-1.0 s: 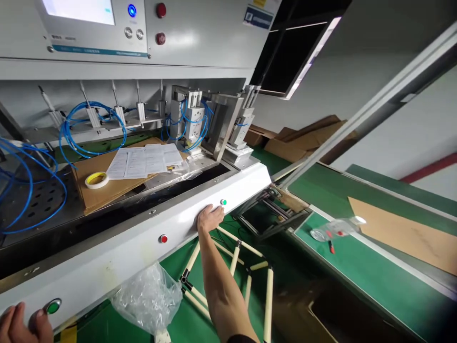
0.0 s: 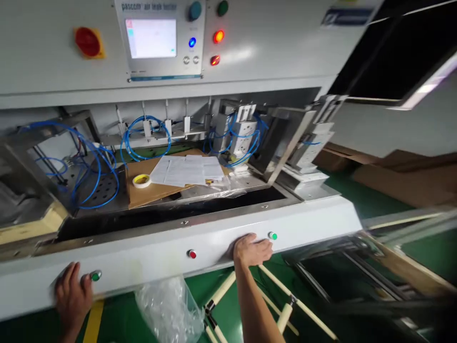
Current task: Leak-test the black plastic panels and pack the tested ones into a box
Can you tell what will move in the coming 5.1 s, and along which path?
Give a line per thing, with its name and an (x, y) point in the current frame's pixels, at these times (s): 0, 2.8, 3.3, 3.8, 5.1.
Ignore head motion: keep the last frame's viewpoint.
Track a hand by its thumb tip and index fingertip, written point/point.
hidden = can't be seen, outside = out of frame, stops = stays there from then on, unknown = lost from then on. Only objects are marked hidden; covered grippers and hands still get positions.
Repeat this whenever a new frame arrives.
black plastic panel: hidden hidden (19, 204) (20, 214) (20, 214)
left hand: (89, 273)/(78, 260) (70, 256)/(66, 263) (73, 258)/(68, 266) (61, 267)/(66, 269) (104, 293)/(98, 277)

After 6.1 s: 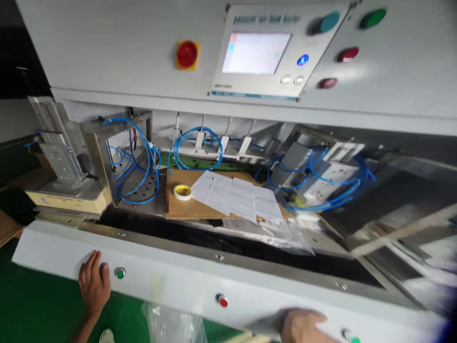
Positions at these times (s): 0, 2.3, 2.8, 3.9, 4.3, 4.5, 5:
narrow clear plastic bag: hidden hidden hidden (148, 321) outside outside outside
right hand: (319, 302)/(334, 308) outside/(171, 333) outside outside outside/(172, 323) outside/(175, 332) outside

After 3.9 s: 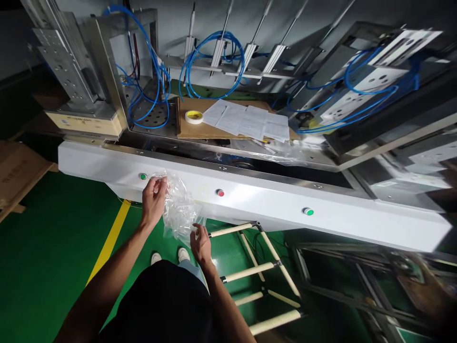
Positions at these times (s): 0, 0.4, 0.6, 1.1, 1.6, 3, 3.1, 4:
narrow clear plastic bag: (177, 203) (175, 226) (176, 227) (207, 224) (205, 217) (179, 224) (178, 224) (169, 216)
left hand: (165, 177)/(165, 183) (164, 196)/(163, 202) (162, 198)/(163, 203) (162, 200)/(162, 201) (191, 220)/(185, 218) (148, 193)/(142, 202) (150, 193)/(143, 201) (147, 215)/(142, 218)
right hand: (195, 230)/(192, 223) (194, 220)/(191, 211) (199, 218)/(195, 209) (227, 210)/(221, 215) (233, 209)/(227, 218) (219, 223)/(214, 226) (219, 224)/(214, 226) (206, 214)/(187, 215)

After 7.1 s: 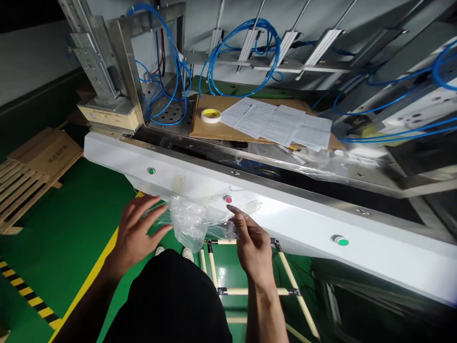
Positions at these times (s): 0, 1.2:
narrow clear plastic bag: (208, 214) (194, 217)
left hand: (165, 221)/(164, 206) (147, 196)/(149, 203)
right hand: (234, 210)/(224, 206) (239, 214)/(235, 216)

